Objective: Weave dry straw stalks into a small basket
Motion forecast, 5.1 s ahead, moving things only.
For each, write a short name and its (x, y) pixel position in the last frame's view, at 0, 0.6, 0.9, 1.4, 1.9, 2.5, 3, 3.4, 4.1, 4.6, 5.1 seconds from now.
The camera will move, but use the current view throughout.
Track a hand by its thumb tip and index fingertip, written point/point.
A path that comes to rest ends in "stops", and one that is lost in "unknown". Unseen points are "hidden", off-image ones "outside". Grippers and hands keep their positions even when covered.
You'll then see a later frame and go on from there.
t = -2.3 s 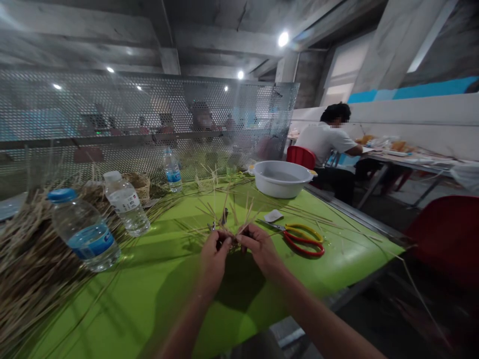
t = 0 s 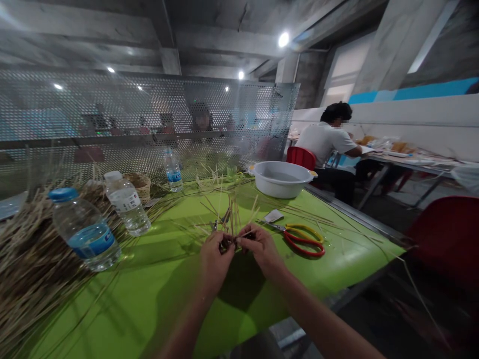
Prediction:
left hand: (232, 244)/(233, 244) (230, 242)/(231, 244) (230, 242)/(230, 245) (231, 240)/(230, 243) (226, 236)/(225, 242) (233, 240)/(230, 244) (231, 240)/(229, 245) (230, 241)/(227, 244) (234, 246)/(233, 247) stops

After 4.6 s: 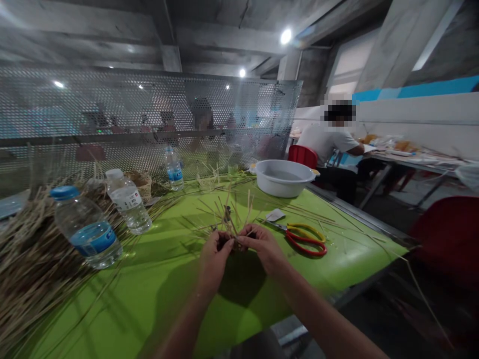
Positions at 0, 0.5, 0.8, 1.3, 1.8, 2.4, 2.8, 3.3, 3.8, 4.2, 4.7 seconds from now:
partly woven straw basket: (235, 240) (236, 240) (235, 240) (235, 240) (234, 239) (215, 220) stops
left hand: (234, 240)/(231, 241) (236, 242)/(236, 245) (233, 243)/(231, 248) (234, 242)/(233, 242) (230, 237)/(230, 241) (213, 215)/(212, 221) (211, 218)/(210, 224) (211, 219)/(211, 224) (211, 219)/(208, 222) (213, 219)/(214, 223) (212, 218)/(213, 224)
right hand: (237, 238)/(242, 238) (240, 243)/(241, 240) (239, 245)/(238, 247) (237, 237)/(239, 243) (235, 231)/(239, 238) (214, 210)/(220, 217) (211, 220)/(218, 221) (215, 222)/(216, 223) stops

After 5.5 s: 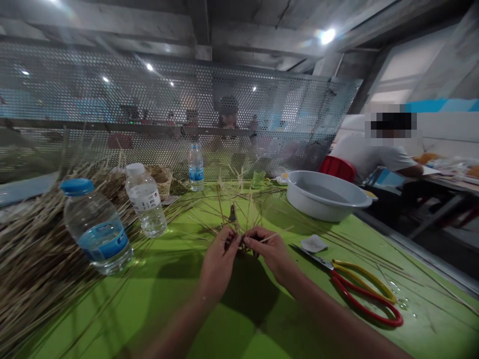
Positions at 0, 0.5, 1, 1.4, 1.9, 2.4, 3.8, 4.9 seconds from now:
right hand: (244, 239)/(245, 243) (241, 239)/(246, 247) (241, 241)/(245, 246) (254, 229)/(257, 234) (247, 234)/(249, 238) (247, 239)/(250, 239) (250, 244)/(253, 244) (247, 234)/(251, 240)

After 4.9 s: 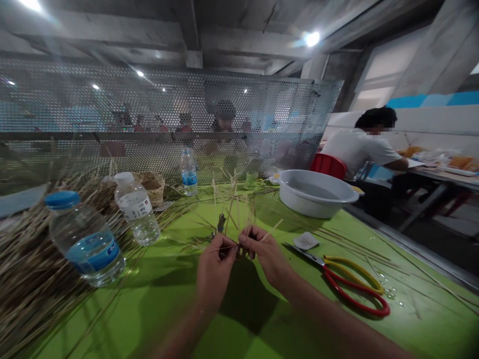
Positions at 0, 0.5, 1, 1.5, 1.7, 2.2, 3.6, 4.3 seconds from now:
left hand: (237, 247)/(235, 251) (238, 246)/(232, 249) (231, 242)/(226, 244) (236, 245)/(232, 247) (236, 246)/(231, 246) (237, 245)/(234, 244) (222, 244)/(216, 233) (219, 246)/(219, 224)
right hand: (237, 237)/(242, 243) (238, 235)/(242, 241) (245, 235)/(247, 243) (244, 243)/(234, 242) (244, 244)/(236, 239) (242, 244)/(238, 245) (251, 230)/(251, 232) (248, 233)/(248, 234)

